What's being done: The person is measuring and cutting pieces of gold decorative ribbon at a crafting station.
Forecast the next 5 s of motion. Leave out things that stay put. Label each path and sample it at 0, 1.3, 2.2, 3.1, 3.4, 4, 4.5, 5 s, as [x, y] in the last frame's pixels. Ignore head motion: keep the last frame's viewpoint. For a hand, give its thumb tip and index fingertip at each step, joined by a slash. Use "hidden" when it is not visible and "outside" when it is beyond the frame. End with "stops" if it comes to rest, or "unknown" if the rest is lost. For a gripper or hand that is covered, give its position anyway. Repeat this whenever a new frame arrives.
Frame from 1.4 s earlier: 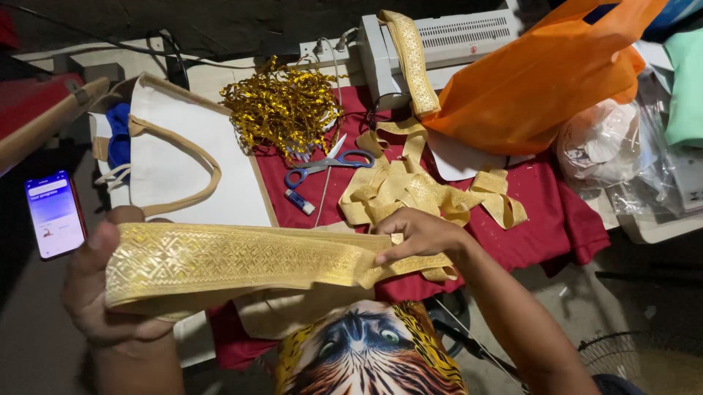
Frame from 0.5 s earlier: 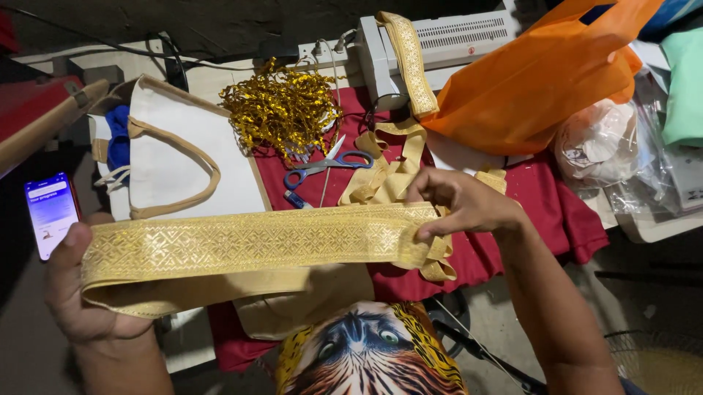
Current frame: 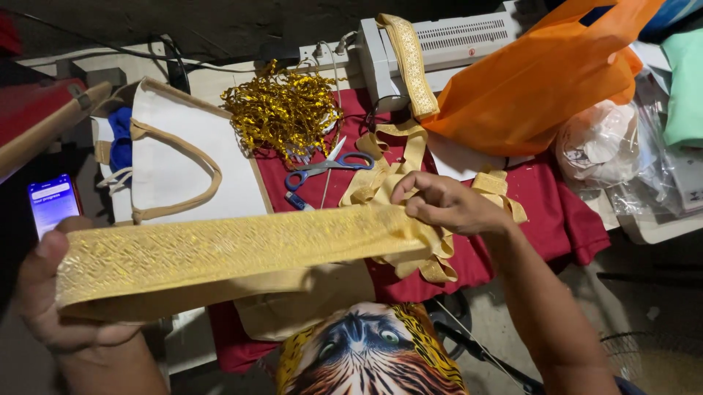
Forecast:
gold patterned ribbon strip: [242, 248] [291, 245] [331, 233] [384, 249] [353, 246] [319, 224] [331, 228] [322, 235]
gold patterned ribbon strip: [209, 295] [219, 293] [228, 292] [236, 288] [271, 307] [236, 294] stops
long tangled gold ribbon: [401, 203] [404, 198] [395, 200] [391, 196] [391, 194] [407, 217] [408, 218] [407, 203]
left hand: [44, 244]/[85, 264] [107, 258]/[118, 271] [179, 250]/[172, 275] [387, 234]/[378, 250] [335, 231]/[330, 250] [194, 229]/[191, 250] [205, 244]/[205, 263] [201, 251]/[196, 269]
right hand: [410, 214]/[397, 205] [478, 211]/[464, 189] [497, 203]/[476, 153] [405, 251]/[365, 195] [410, 248]/[398, 235] [452, 202]/[447, 203] [470, 179]/[470, 188] [451, 201]/[455, 202]

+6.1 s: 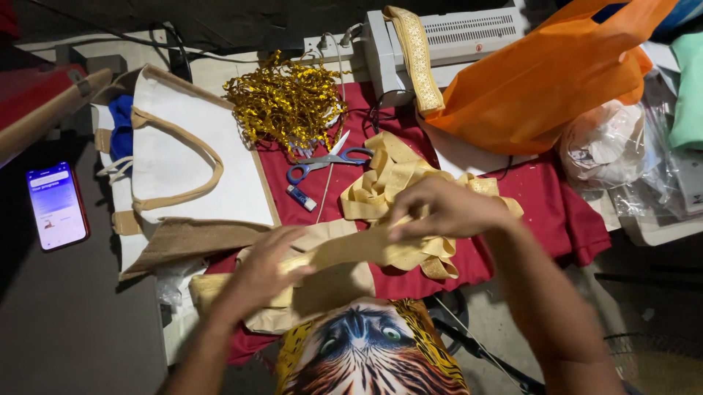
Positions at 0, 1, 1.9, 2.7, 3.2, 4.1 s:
blue-handled scissors: [331, 159] [331, 159] [326, 154] [369, 109] [428, 83] [406, 125]
gold patterned ribbon strip: [335, 252] [337, 271] [270, 268] [264, 274] [272, 274] [279, 275]
left hand: [313, 274]/[309, 233] [352, 269]/[326, 280] [336, 273]/[327, 292] [348, 265]/[327, 275] [356, 294]/[341, 307] [412, 339]/[392, 330]
right hand: [393, 240]/[390, 233] [349, 257]/[346, 252] [353, 158]/[356, 152] [388, 117]/[391, 115] [409, 114]/[420, 86] [385, 136]/[398, 128]

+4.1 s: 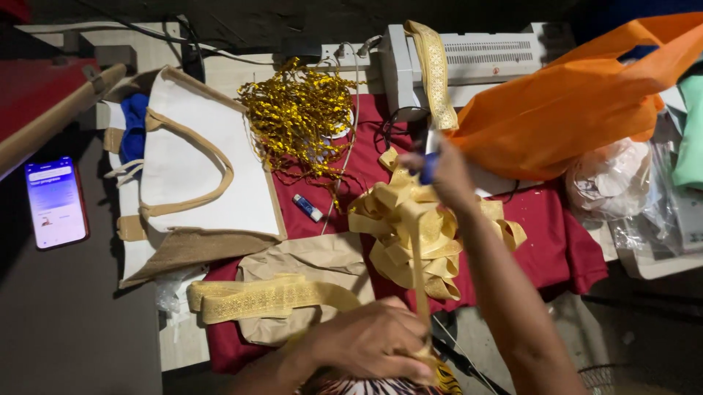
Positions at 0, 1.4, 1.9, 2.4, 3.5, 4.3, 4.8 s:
blue-handled scissors: [429, 151] [374, 129] [388, 305] [385, 326] [393, 350] [387, 349] [390, 355]
gold patterned ribbon strip: [291, 295] [241, 267] [334, 248] [339, 265] [350, 291] [348, 290] [352, 295]
gold patterned ribbon strip: [236, 302] [209, 269] [210, 295] [215, 302] [217, 302] [210, 303] [211, 306]
long tangled gold ribbon: [415, 228] [395, 211] [411, 230] [411, 237] [412, 239] [411, 243] [414, 245]
left hand: [424, 376]/[402, 362] [331, 268]/[326, 280] [336, 259]/[346, 258] [345, 286]/[345, 286] [357, 310]/[353, 303] [354, 317]/[358, 310] [357, 323]/[368, 313]
right hand: [405, 156]/[417, 149] [360, 149]/[373, 139] [406, 366]/[397, 334] [401, 391]/[387, 350] outside/[393, 371] outside/[395, 376] outside/[391, 380]

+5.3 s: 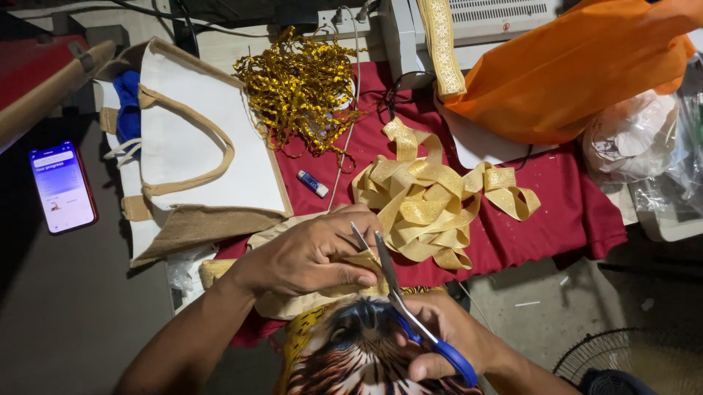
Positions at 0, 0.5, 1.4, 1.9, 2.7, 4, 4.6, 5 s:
blue-handled scissors: [403, 308] [401, 303] [398, 293] [407, 242] hidden [390, 255] stops
gold patterned ribbon strip: [364, 263] [365, 264] [373, 280] [315, 215] [356, 214] [340, 225] [380, 200] [415, 224]
gold patterned ribbon strip: [215, 271] [213, 271] [218, 272] [281, 272] [244, 277] [296, 288] [308, 270] [339, 279]
long tangled gold ribbon: [423, 202] [416, 199] [417, 199] [432, 191] [459, 234] stops
left hand: [370, 290]/[378, 280] [371, 290]/[379, 280] [379, 291]/[380, 285] [321, 193]/[327, 209] [364, 201]/[366, 205] [310, 270]/[338, 234] [282, 235]/[292, 224] [388, 236]/[411, 189]
right hand: [415, 375]/[408, 343] [411, 364]/[402, 336] [403, 351]/[398, 325] [422, 276]/[424, 253] [355, 246]/[358, 240] [422, 184]/[436, 144] [499, 160]/[487, 141] [472, 216]/[464, 212]

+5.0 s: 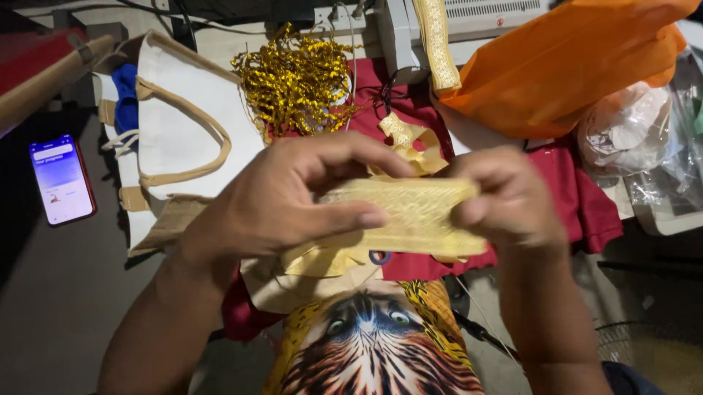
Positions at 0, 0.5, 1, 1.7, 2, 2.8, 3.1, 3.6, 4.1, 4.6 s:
gold patterned ribbon strip: [412, 214] [464, 218] [429, 162] [466, 99] [479, 91] [472, 79] [439, 75] [408, 52] [405, 59] [402, 86]
left hand: [383, 220]/[406, 177] [454, 178]/[463, 158] [349, 161]/[420, 103] [358, 206]/[361, 199] [338, 157]/[335, 186] [375, 222]/[366, 135] [418, 208]/[421, 150] [394, 192]/[387, 122] [348, 143]/[354, 112] [348, 106]/[347, 49]
right hand: [469, 207]/[461, 205] [503, 221]/[424, 172] [469, 145]/[453, 141] [610, 2]/outside [590, 45]/[575, 10] [547, 98]/[532, 25] outside outside unknown

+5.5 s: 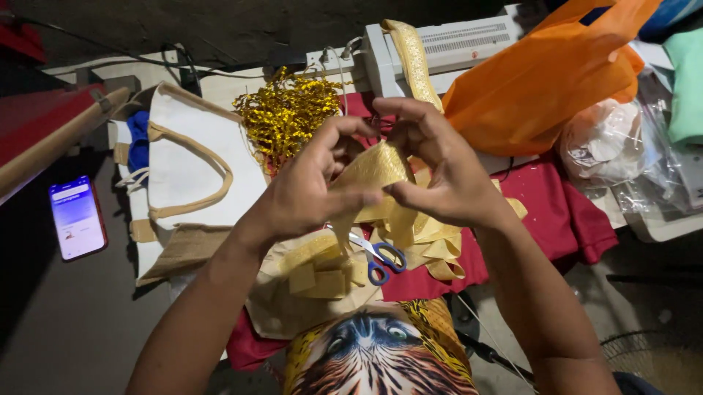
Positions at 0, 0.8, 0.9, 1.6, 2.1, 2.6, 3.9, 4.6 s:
gold patterned ribbon strip: [379, 176] [389, 154] [394, 156] [321, 167] [346, 198] [368, 221] outside [423, 55]
left hand: [374, 187]/[372, 132] [395, 173]/[391, 86] [404, 178]/[403, 94] [236, 77]/[269, 46] [257, 149]/[278, 134] [344, 216]/[361, 193] [338, 227]/[341, 217] [319, 222]/[321, 218]
right hand: [387, 193]/[381, 104] [371, 218]/[369, 130] [376, 232]/[372, 136] [373, 231]/[354, 231] [383, 229]/[366, 216] [370, 214]/[351, 207] outside [438, 89]/[448, 78]

